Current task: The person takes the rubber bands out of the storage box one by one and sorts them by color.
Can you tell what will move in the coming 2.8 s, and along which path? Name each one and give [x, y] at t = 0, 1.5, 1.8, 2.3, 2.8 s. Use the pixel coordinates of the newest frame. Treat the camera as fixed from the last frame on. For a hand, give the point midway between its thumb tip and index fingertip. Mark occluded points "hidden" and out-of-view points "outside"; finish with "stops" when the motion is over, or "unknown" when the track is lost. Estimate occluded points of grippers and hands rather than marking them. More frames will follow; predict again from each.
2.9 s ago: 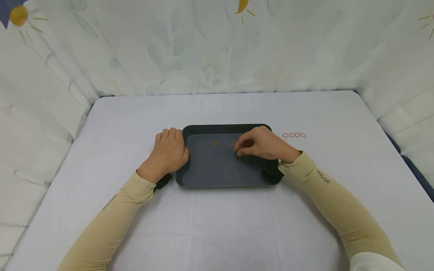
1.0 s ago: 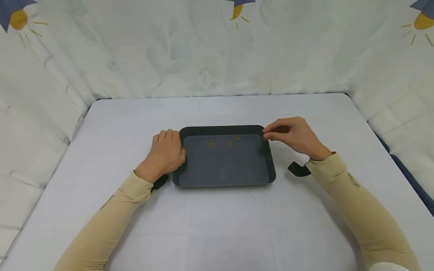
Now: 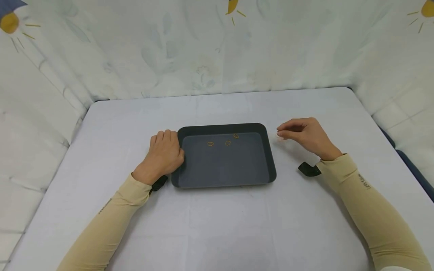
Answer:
yellow rubber band: [279, 134] [285, 137] stops

